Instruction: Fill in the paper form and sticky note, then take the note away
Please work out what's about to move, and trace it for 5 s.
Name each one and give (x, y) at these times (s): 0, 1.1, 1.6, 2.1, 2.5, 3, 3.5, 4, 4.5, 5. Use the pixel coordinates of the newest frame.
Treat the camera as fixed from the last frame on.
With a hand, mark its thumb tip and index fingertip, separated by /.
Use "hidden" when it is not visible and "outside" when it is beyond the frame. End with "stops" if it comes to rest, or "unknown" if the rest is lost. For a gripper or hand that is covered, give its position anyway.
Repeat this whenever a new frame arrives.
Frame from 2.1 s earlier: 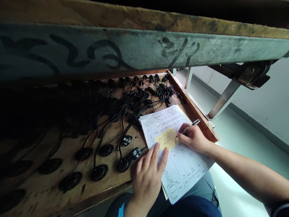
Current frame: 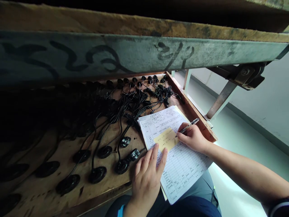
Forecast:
pen: (187, 127) (187, 127) (188, 127) (189, 126) (189, 126) (189, 126) (189, 126) (188, 127) (190, 125) (192, 121)
right hand: (178, 136)/(180, 138) (178, 135)/(180, 137) (179, 135)/(180, 137) (180, 133)/(180, 137) (180, 133)/(181, 136) (179, 134)/(180, 135) (179, 134)/(180, 135) (179, 134)/(180, 135) (181, 132)/(182, 134) (180, 126)/(184, 129)

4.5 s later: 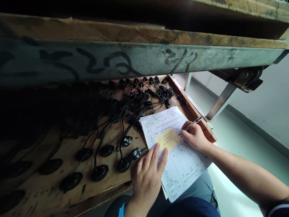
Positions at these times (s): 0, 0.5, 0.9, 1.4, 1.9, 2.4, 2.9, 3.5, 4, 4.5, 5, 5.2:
pen: (191, 125) (192, 121) (190, 119) (189, 118) (184, 132) (188, 127) (192, 123) (190, 123) stops
yellow sticky note: (168, 139) (168, 139) (168, 139) (168, 139) (168, 139) (168, 139) (167, 149) (125, 166) (157, 137) (165, 142) (157, 136) (158, 137)
left hand: (157, 162)/(167, 149) (158, 164)/(166, 149) (156, 163)/(164, 150) (156, 164)/(165, 150) (157, 163)/(167, 149) (157, 163)/(166, 151) (154, 170)/(163, 160) (112, 183)/(111, 181) (151, 148)/(155, 144) (173, 179)/(163, 150) (166, 177)/(157, 144) (170, 178)/(157, 146)
right hand: (182, 132)/(183, 134) (181, 126)/(184, 129) (179, 122)/(182, 125) (178, 122)/(181, 125) (171, 140)/(174, 143) (176, 131)/(180, 134) (181, 124)/(185, 128) (180, 126)/(183, 129) stops

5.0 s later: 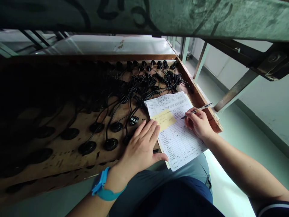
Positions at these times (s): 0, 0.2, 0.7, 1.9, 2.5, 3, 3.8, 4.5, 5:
yellow sticky note: (163, 119) (164, 120) (165, 120) (171, 126) (175, 131) (174, 124) stops
left hand: (169, 156)/(162, 127) (172, 158)/(163, 129) (160, 150)/(162, 129) (157, 146)/(165, 136) (162, 153)/(170, 143) (163, 147)/(172, 137) (165, 148)/(172, 137) stops

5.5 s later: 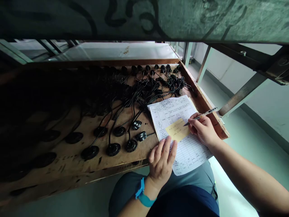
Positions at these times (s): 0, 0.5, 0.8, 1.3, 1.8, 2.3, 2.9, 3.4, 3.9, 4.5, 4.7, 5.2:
pen: (201, 116) (195, 125) (196, 124) (198, 124) (198, 123) (198, 123) (197, 123) (197, 123) (198, 123) (192, 126) stops
left hand: (169, 153)/(176, 142) (169, 153)/(176, 141) (168, 155)/(176, 142) (171, 166)/(172, 144) (159, 157)/(165, 146) (159, 160)/(167, 148) (178, 169)/(178, 141) (179, 174)/(178, 142) (178, 173)/(178, 141) (180, 174)/(177, 140) stops
right hand: (188, 119)/(190, 123) (182, 133)/(185, 139) (183, 130)/(188, 141) (182, 129)/(183, 139) (183, 127)/(183, 137) (183, 126)/(183, 136) (183, 127)/(184, 137) (183, 126)/(185, 134) (184, 128)/(185, 129) (180, 132)/(181, 134) (180, 131)/(181, 134) (180, 132)/(179, 136)

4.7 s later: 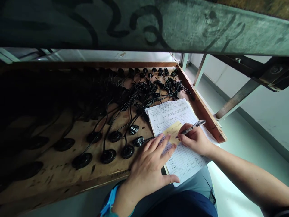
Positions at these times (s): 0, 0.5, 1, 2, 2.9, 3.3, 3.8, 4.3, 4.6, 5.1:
pen: (191, 129) (190, 130) (201, 125) (189, 130) stops
right hand: (178, 136)/(179, 138) (178, 137)/(178, 140) (186, 127)/(188, 131) (179, 137)/(178, 140) stops

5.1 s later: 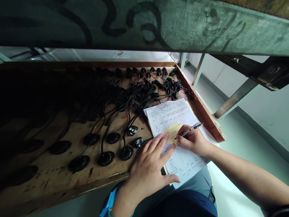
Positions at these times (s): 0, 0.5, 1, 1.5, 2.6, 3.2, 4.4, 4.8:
right hand: (176, 138)/(179, 140) (177, 139)/(178, 142) (177, 138)/(179, 141) (178, 138)/(178, 140) (178, 137)/(179, 138) (182, 135)/(184, 135) stops

